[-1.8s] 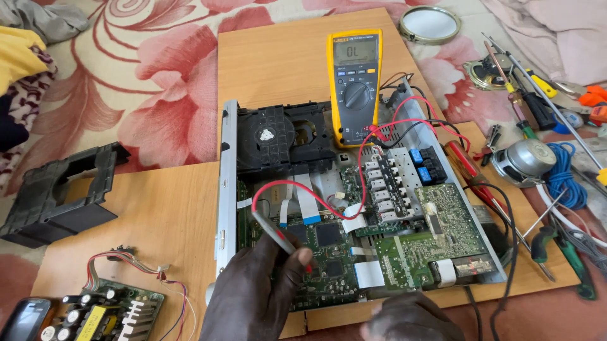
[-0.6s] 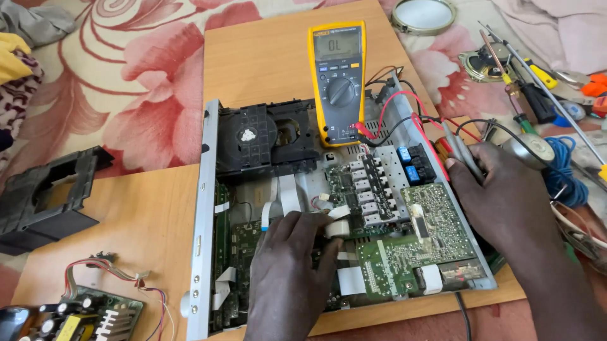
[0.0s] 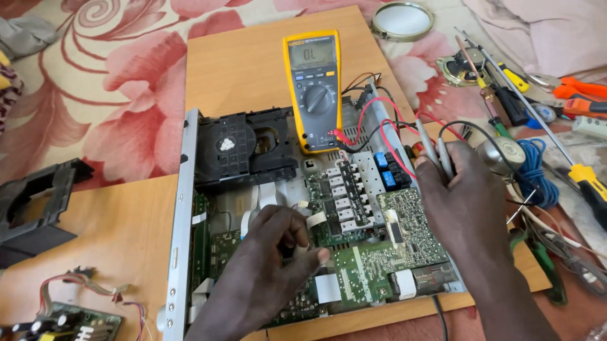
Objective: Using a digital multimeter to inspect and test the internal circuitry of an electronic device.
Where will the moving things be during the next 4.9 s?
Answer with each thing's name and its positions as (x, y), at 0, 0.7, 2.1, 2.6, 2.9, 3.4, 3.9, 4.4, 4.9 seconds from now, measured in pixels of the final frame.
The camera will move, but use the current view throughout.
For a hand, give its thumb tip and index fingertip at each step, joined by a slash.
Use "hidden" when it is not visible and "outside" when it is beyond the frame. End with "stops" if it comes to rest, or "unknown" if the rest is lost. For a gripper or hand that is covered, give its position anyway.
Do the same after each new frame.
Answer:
narrow white ribbon cable with blue tip: (316, 219) (316, 219) (317, 217) (317, 217) (304, 211) (300, 215) (309, 214) (302, 220) (318, 223)
left hand: (322, 248)/(303, 248) (300, 223)/(306, 227) (297, 227)/(310, 224) (327, 230)/(316, 206) (305, 219)/(308, 202) (312, 218)/(315, 209) (304, 211)/(317, 208) (295, 222)/(313, 199) (308, 222)/(322, 200)

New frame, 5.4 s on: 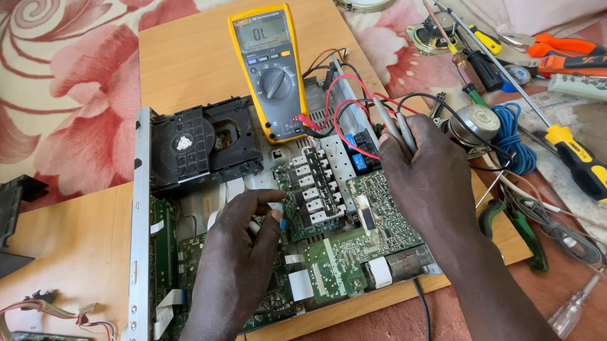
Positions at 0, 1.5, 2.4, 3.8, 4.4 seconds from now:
left hand: (274, 211)/(286, 198) (280, 207)/(283, 195) (288, 207)/(292, 207) (284, 203)/(283, 216) (288, 208)/(284, 229)

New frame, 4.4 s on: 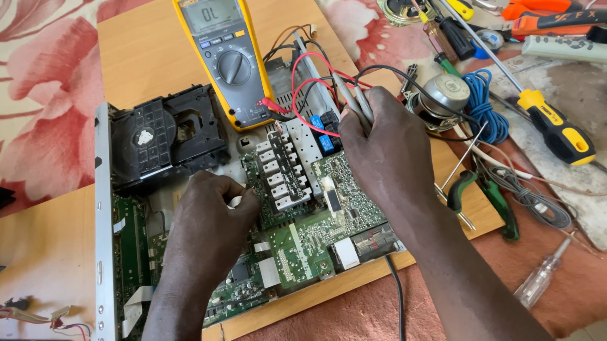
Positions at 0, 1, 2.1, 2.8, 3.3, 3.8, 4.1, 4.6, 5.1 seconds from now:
wider white ribbon cable with blue tip: hidden hidden (246, 229) (236, 214) (230, 220) (237, 224) (236, 222) (235, 229) (238, 229)
left hand: (253, 195)/(250, 217) (249, 193)/(251, 211) (251, 213)/(237, 214) (235, 224)/(240, 205) (238, 234)/(236, 207) (238, 234)/(241, 209) (235, 221)/(232, 212) (228, 240)/(224, 228) (235, 244)/(241, 220)

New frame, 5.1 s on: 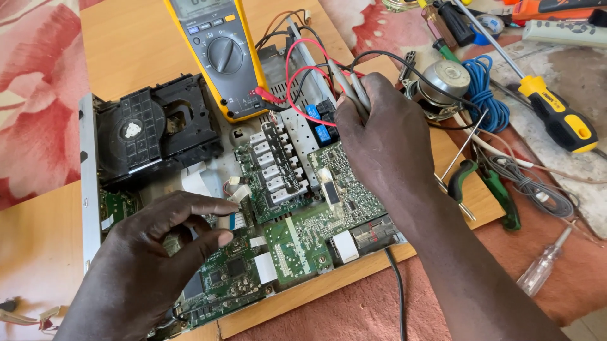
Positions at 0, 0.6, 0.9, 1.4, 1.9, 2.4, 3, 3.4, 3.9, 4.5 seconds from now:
wider white ribbon cable with blue tip: (232, 221) (230, 213) (227, 214) (230, 216) (230, 209) (235, 219) (241, 206) (240, 205) hidden hidden
left hand: (229, 236)/(236, 211) (222, 212)/(235, 200) (213, 207)/(222, 194) (223, 225)/(228, 202) (236, 226)/(237, 191) (233, 219)/(237, 204) (248, 213)/(246, 200) (241, 208)/(237, 205) (238, 208)/(239, 230) (246, 204)/(247, 215)

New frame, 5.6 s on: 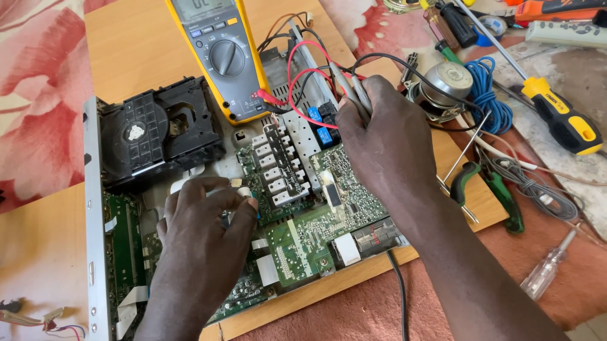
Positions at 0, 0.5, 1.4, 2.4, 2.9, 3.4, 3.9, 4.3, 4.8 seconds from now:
wider white ribbon cable with blue tip: (254, 210) (238, 214) (244, 212) (244, 212) (243, 212) (242, 212) (243, 212) (245, 212) (252, 209)
left hand: (255, 202)/(253, 221) (257, 202)/(253, 215) (261, 203)/(259, 214) (254, 195)/(251, 215) (259, 204)/(254, 210) (260, 205)/(250, 205) (262, 205)/(255, 208) (263, 203)/(255, 207) (251, 198)/(244, 196)

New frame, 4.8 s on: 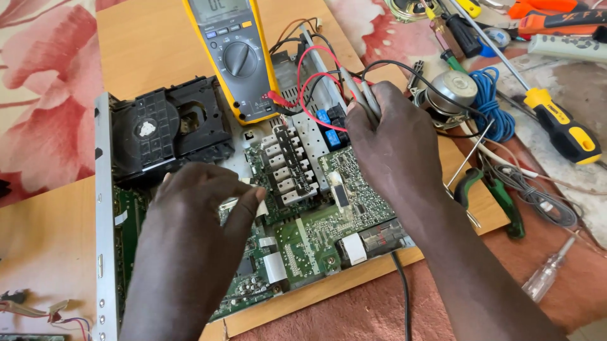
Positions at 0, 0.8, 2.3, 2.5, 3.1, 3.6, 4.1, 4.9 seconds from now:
left hand: (260, 197)/(252, 195) (113, 230)/(117, 212) (74, 235)/(98, 236) (76, 234)/(100, 238) (86, 258)/(104, 232) (107, 243)/(114, 214) (115, 244)/(129, 212) (124, 235)/(129, 210)
right hand: (354, 107)/(364, 118) (352, 105)/(371, 130) (354, 106)/(379, 131) stops

